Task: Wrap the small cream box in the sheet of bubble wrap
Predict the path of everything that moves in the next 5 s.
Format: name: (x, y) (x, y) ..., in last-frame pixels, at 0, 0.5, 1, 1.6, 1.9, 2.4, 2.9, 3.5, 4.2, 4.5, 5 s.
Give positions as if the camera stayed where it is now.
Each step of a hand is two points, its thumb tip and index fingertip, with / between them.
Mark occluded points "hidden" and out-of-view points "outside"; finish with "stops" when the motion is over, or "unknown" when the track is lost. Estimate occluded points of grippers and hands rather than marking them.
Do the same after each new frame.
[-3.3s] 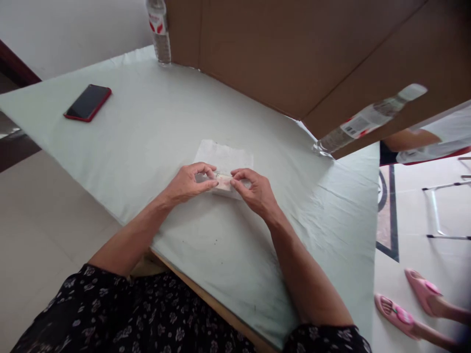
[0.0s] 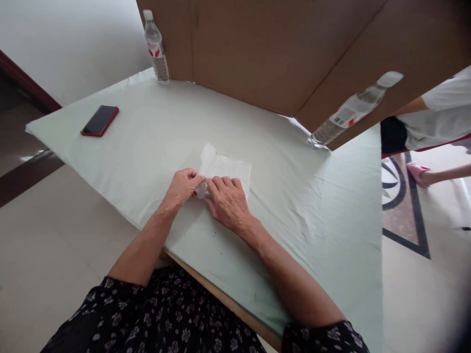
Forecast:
left hand: (204, 177)/(199, 181) (202, 178)/(199, 181) (201, 183)/(195, 184) (211, 181)/(209, 182) (209, 189)/(217, 189) (217, 192)/(219, 191) (220, 194)/(221, 193) (220, 195)/(221, 195) (221, 195)/(223, 180) (219, 196)/(224, 186) (220, 195)/(228, 191)
right hand: (208, 196)/(206, 185) (212, 198)/(210, 193) (212, 199)/(210, 193) (214, 201)/(213, 198) (222, 198)/(213, 200) (251, 204)/(254, 202) (232, 190)/(248, 172) (227, 184)/(239, 167) (232, 199)/(221, 175) (236, 186)/(232, 169) (232, 178)/(228, 168)

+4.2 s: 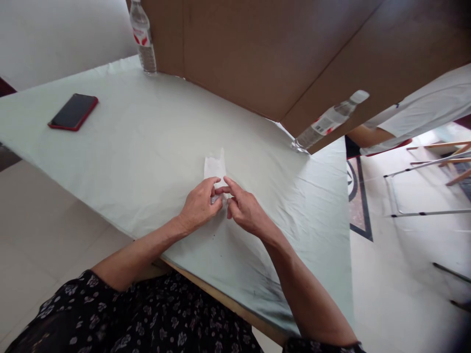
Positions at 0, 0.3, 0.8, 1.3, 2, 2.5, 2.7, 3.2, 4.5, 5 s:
small cream box with red logo: hidden (220, 196) hidden hidden hidden (217, 205) (215, 203) (214, 205) (216, 199) (216, 199)
sheet of bubble wrap: (216, 174) (217, 179) (216, 177) (217, 177) (221, 197) (220, 204) (216, 195) stops
left hand: (218, 197)/(220, 182) (217, 198)/(221, 188) (218, 197)/(226, 193) (219, 197)/(225, 195) (216, 198)/(215, 178) (206, 205)/(215, 195) (215, 193)/(212, 194) (213, 187)/(208, 194) (212, 191)/(212, 192) (212, 192)/(211, 192)
right hand: (230, 201)/(219, 177) (234, 188)/(229, 171) (229, 180)/(224, 169) (214, 170)/(218, 170) (225, 195)/(217, 195) (225, 204)/(213, 194) (221, 197)/(219, 196) (226, 197)/(230, 180) (221, 173)/(215, 173) (218, 174)/(217, 173)

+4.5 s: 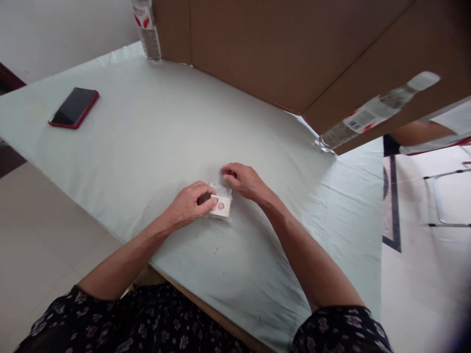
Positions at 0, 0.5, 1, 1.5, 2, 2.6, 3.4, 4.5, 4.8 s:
left hand: (215, 200)/(215, 200) (216, 201)/(215, 200) (216, 199)/(214, 185) (214, 198)/(219, 189) (210, 202)/(213, 199) (206, 190)/(206, 182) (190, 180)/(195, 178) (188, 177)/(193, 175) (190, 176)/(194, 176)
right hand: (227, 177)/(220, 176) (223, 179)/(223, 177) (225, 190)/(217, 187) (225, 201)/(214, 202) (229, 217)/(220, 208) (218, 213)/(223, 185) (253, 189)/(249, 182) (249, 189)/(245, 187) (250, 189)/(245, 187)

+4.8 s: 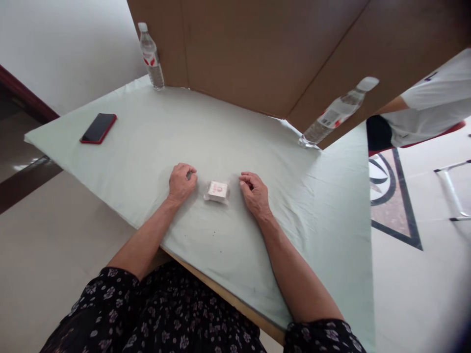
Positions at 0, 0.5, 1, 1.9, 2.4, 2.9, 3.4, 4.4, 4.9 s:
small cream box with red logo: (217, 191) (217, 191) (219, 191) (219, 191) (225, 197) (227, 197) (227, 200) (224, 193) (223, 188)
sheet of bubble wrap: (216, 192) (216, 192) (219, 192) (219, 190) (228, 189) (230, 191) (231, 186) (230, 178) (227, 175)
left hand: (192, 175)/(195, 174) (192, 176)/(196, 175) (212, 196)/(213, 169) (218, 192)/(217, 174) (220, 206)/(225, 175) (220, 205)/(223, 173) (223, 203)/(226, 178) (215, 188)/(212, 170) (195, 179)/(195, 179)
right hand: (242, 182)/(238, 180) (242, 183)/(238, 183) (233, 186)/(229, 185) (224, 181)/(220, 184) (242, 166)/(238, 171) (241, 177)/(237, 176) (240, 167)/(242, 174) (245, 172)/(246, 180) (249, 171)/(249, 177)

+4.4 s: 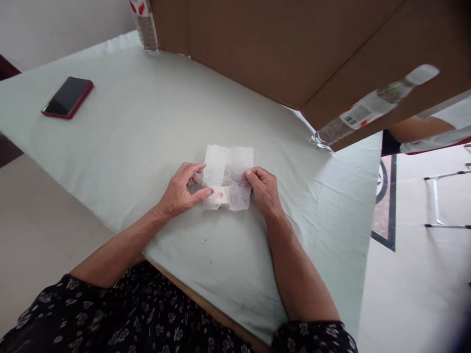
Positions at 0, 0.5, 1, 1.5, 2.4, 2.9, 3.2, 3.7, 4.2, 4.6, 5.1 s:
small cream box with red logo: (219, 196) (218, 189) (218, 189) (218, 189) (281, 194) (278, 194) (277, 194) (229, 185) (217, 187) stops
sheet of bubble wrap: (227, 178) (225, 175) (221, 173) (216, 189) stops
left hand: (209, 190)/(207, 168) (186, 176)/(186, 176) (205, 190)/(207, 162) (201, 200)/(206, 191) (208, 211)/(211, 175) (204, 210)/(204, 171) (203, 204)/(199, 165) (201, 206)/(201, 168) (201, 206)/(202, 170) (201, 206)/(202, 169) (193, 234)/(204, 208)
right hand: (246, 172)/(245, 181) (251, 171)/(249, 178) (233, 182)/(234, 171) (228, 222)/(228, 228) (267, 191)/(277, 175) (218, 221)/(221, 200) (276, 201)/(281, 191) (224, 194)/(229, 173) (217, 196)/(217, 175) (217, 197)/(214, 177) (222, 230)/(217, 220)

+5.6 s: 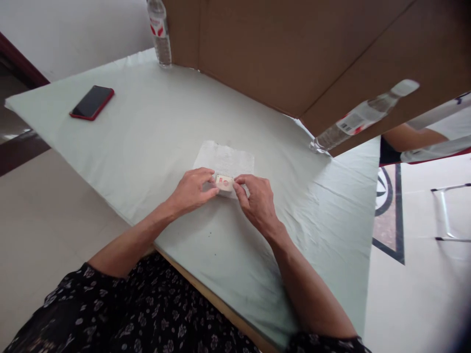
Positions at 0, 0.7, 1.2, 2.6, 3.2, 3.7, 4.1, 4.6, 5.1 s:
small cream box with red logo: (224, 183) (223, 189) (224, 192) (225, 191) (221, 190) stops
left hand: (216, 189)/(214, 188) (220, 182)/(217, 187) (220, 183)/(216, 189) (222, 185)/(218, 186) (221, 183)/(218, 183) (202, 184)/(206, 180) (201, 180)/(203, 176) (199, 181)/(201, 176) (196, 186)/(189, 175)
right hand: (235, 185)/(233, 186) (232, 182)/(231, 186) (232, 183)/(231, 187) (241, 181)/(239, 183) (226, 193)/(221, 194) stops

